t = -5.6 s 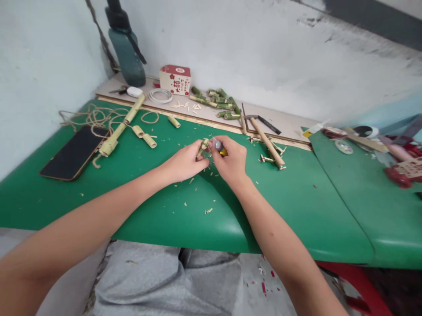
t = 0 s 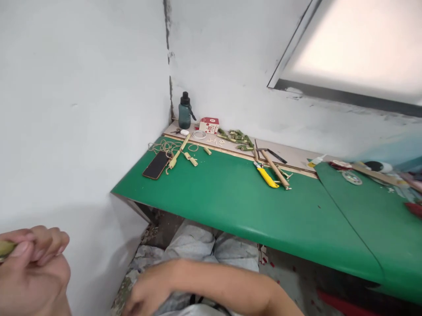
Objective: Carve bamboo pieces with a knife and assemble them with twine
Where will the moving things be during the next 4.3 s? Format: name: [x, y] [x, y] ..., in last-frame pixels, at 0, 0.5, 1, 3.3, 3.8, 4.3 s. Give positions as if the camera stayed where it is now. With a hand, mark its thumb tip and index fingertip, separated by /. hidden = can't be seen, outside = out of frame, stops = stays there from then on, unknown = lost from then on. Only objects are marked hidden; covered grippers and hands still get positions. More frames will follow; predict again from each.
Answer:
short carved bamboo piece: hidden hidden [169, 184] hidden [214, 170] [214, 170]

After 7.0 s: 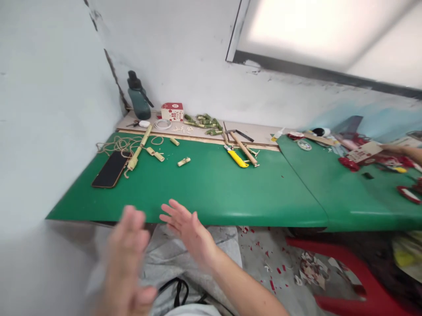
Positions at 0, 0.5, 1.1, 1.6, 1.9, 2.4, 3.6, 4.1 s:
short carved bamboo piece: [183, 162] [183, 162] [186, 161] [188, 160] [190, 161] [193, 154] stops
yellow utility knife: [236, 158] [236, 158] [233, 151] [230, 154] [223, 151] [209, 154] [204, 162] [203, 162]
left hand: [181, 289]/[175, 243] [198, 229]/[209, 209] [192, 154]/[191, 148] [190, 163]/[186, 158] [190, 164]/[188, 162] [198, 159]/[194, 155] [200, 161]/[201, 157] [201, 160]/[196, 162]
right hand: [193, 214]/[168, 202] [242, 143]/[239, 134] [231, 156]/[236, 149] [229, 157]/[229, 153] [222, 154]/[222, 148] [203, 156]/[204, 160] [198, 162]/[202, 167] [198, 162]/[201, 167]

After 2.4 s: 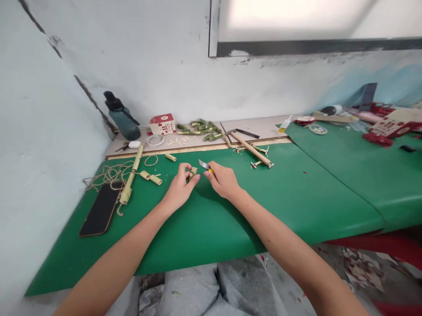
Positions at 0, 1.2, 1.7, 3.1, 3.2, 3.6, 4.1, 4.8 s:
yellow utility knife: [210, 169] [206, 181] [206, 180] [205, 180] [205, 180] [204, 179] [205, 180] [214, 169]
left hand: [199, 176]/[194, 172] [201, 179]/[201, 172] [202, 178]/[197, 180] [200, 175]/[194, 182] stops
right hand: [204, 171]/[206, 174] [199, 180]/[205, 185] [199, 180]/[204, 184] [199, 178]/[202, 181] [198, 178]/[202, 180] [199, 178]/[201, 178] [199, 179]/[201, 176] [210, 166]/[215, 170]

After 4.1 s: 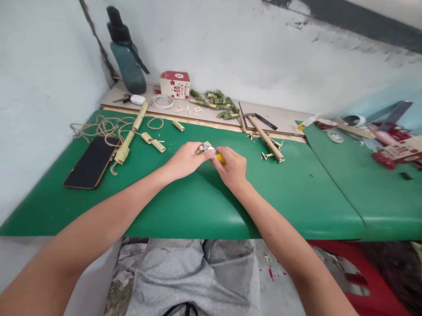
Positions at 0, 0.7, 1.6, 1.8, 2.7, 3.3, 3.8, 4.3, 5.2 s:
yellow utility knife: [219, 157] [235, 147] [220, 159] [219, 159] [216, 157] [223, 152] [218, 159] [220, 156] [218, 160]
right hand: [210, 155]/[211, 153] [227, 144]/[228, 150] [211, 159]/[215, 166] [211, 158]/[216, 166] [208, 153]/[211, 160] [214, 149]/[216, 156] [210, 157]/[215, 164] [211, 153]/[217, 163] [210, 159]/[213, 165]

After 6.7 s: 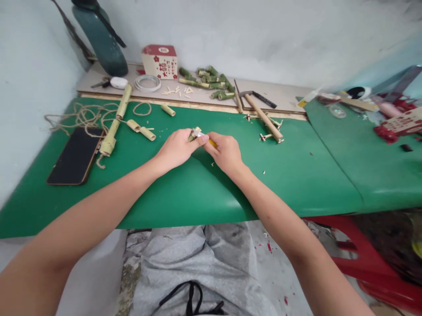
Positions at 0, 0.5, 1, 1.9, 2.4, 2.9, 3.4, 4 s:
short carved bamboo piece: [194, 133] [193, 134] [197, 139] [201, 131] [199, 134] [206, 141] [197, 129] [197, 131]
yellow utility knife: [210, 141] [210, 143] [227, 129] [226, 134] [218, 142] [226, 130] [232, 127] [228, 130]
left hand: [212, 136]/[192, 145] [212, 135]/[191, 145] [212, 141]/[197, 148] [209, 136]/[202, 133] [216, 141]/[205, 140] [220, 141]/[206, 147] [203, 125]/[199, 126] [209, 132]/[197, 129]
right hand: [202, 140]/[207, 147] [202, 139]/[207, 145] [218, 124]/[222, 133] [216, 129]/[221, 139] [206, 140]/[214, 149] [217, 123]/[220, 138] [225, 119]/[229, 135] [218, 125]/[223, 137]

